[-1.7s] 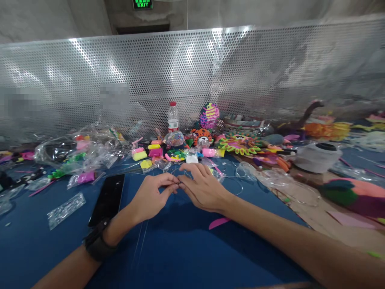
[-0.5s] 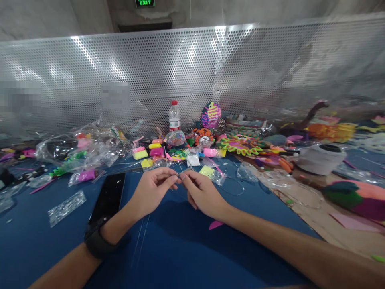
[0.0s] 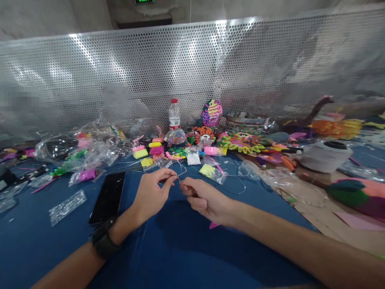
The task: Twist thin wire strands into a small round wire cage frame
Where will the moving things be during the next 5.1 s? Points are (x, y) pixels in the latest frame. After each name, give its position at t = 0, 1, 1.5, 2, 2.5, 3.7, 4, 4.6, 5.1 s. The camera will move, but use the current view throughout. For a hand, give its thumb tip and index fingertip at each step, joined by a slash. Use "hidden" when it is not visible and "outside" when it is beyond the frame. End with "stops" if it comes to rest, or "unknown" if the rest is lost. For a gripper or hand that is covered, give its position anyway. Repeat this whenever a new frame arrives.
right hand: (180, 183)/(187, 190) (179, 178)/(182, 185) (180, 181)/(175, 177) (181, 181)/(178, 182) (181, 181)/(181, 185) (182, 175)/(179, 175) (182, 176)/(175, 177) (182, 180)/(174, 175) (187, 181)/(180, 182)

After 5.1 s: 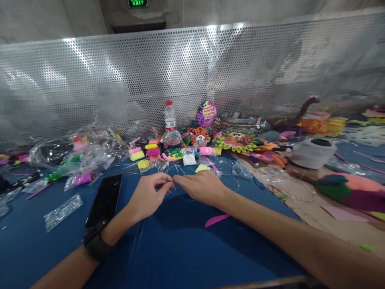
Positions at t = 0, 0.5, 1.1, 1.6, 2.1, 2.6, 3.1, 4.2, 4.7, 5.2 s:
right hand: (183, 182)/(176, 184) (180, 181)/(177, 183) (176, 183)/(177, 184) (173, 178)/(170, 178) (172, 176)/(169, 180) (172, 177)/(176, 189) (176, 175)/(178, 188) (176, 179)/(180, 187) (176, 174)/(176, 173) (178, 180)/(172, 181)

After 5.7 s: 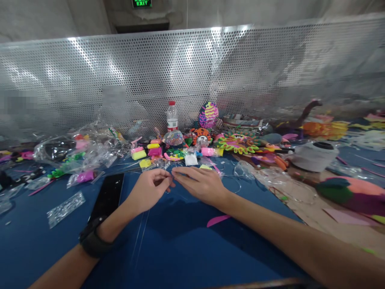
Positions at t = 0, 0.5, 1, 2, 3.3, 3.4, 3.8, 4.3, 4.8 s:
left hand: (172, 180)/(174, 181) (172, 181)/(175, 181) (173, 179)/(174, 178) (170, 173)/(171, 172) (172, 175)/(174, 176) stops
right hand: (182, 177)/(173, 176) (178, 178)/(174, 178) (179, 176)/(177, 176) (179, 177)/(177, 180) (176, 179)/(179, 186) (175, 176)/(179, 186) (175, 175)/(180, 186) (176, 172)/(180, 186) (178, 172)/(180, 182)

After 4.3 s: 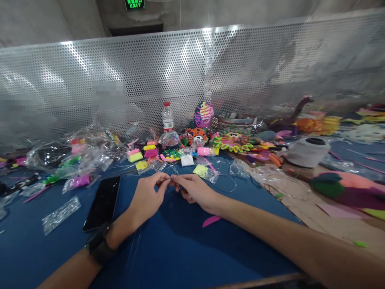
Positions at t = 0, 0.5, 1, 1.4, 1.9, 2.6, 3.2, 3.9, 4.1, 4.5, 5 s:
left hand: (168, 181)/(173, 183) (167, 180)/(171, 180) (168, 180)/(171, 181) (170, 182)/(174, 184) (167, 178)/(168, 179) (169, 177)/(170, 180) (169, 178)/(170, 180) (167, 174)/(167, 176) (168, 174)/(168, 177) (170, 176)/(169, 178) (169, 177)/(170, 180)
right hand: (171, 174)/(176, 188) (173, 173)/(175, 183) (172, 178)/(170, 182) (175, 174)/(175, 180) (175, 181)/(166, 181) (178, 178)/(167, 178) (172, 178)/(170, 177) (168, 180)/(165, 179) (167, 177)/(164, 175) (169, 175)/(167, 184) (169, 176)/(171, 184)

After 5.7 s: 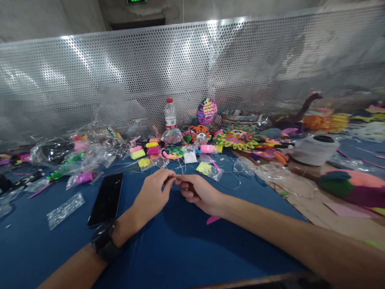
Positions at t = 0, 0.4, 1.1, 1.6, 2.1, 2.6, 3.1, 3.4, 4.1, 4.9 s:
left hand: (171, 178)/(177, 182) (170, 174)/(172, 175) (174, 175)/(175, 177) (174, 176)/(174, 178) (177, 180)/(178, 182) (173, 173)/(173, 176) (174, 174)/(173, 179) (174, 176)/(174, 178) (170, 172)/(170, 173) (174, 173)/(173, 173)
right hand: (177, 176)/(178, 182) (175, 172)/(181, 185) (176, 172)/(178, 178) (176, 171)/(177, 180) (177, 172)/(180, 183) (175, 177)/(171, 167) (176, 177)/(171, 171) (175, 178)/(173, 179) (178, 171)/(177, 168) (175, 171)/(171, 179)

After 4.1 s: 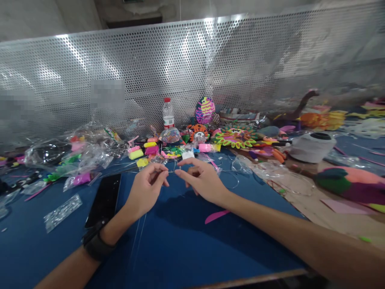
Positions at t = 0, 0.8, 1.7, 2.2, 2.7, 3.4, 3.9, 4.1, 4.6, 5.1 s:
left hand: (168, 172)/(168, 173) (172, 173)/(171, 173) (171, 177)/(173, 175) (173, 180)/(177, 180) (173, 175)/(172, 173) (176, 178)/(176, 177) (173, 175)/(172, 173) (172, 173)/(171, 172) (174, 176)/(173, 175) (174, 179)/(176, 178)
right hand: (176, 171)/(175, 168) (173, 171)/(169, 179) (175, 170)/(175, 184) (177, 175)/(179, 183) (176, 176)/(174, 171) (177, 170)/(179, 180) (179, 167)/(176, 170) (177, 175)/(177, 167) (177, 174)/(174, 173) (176, 178)/(174, 180)

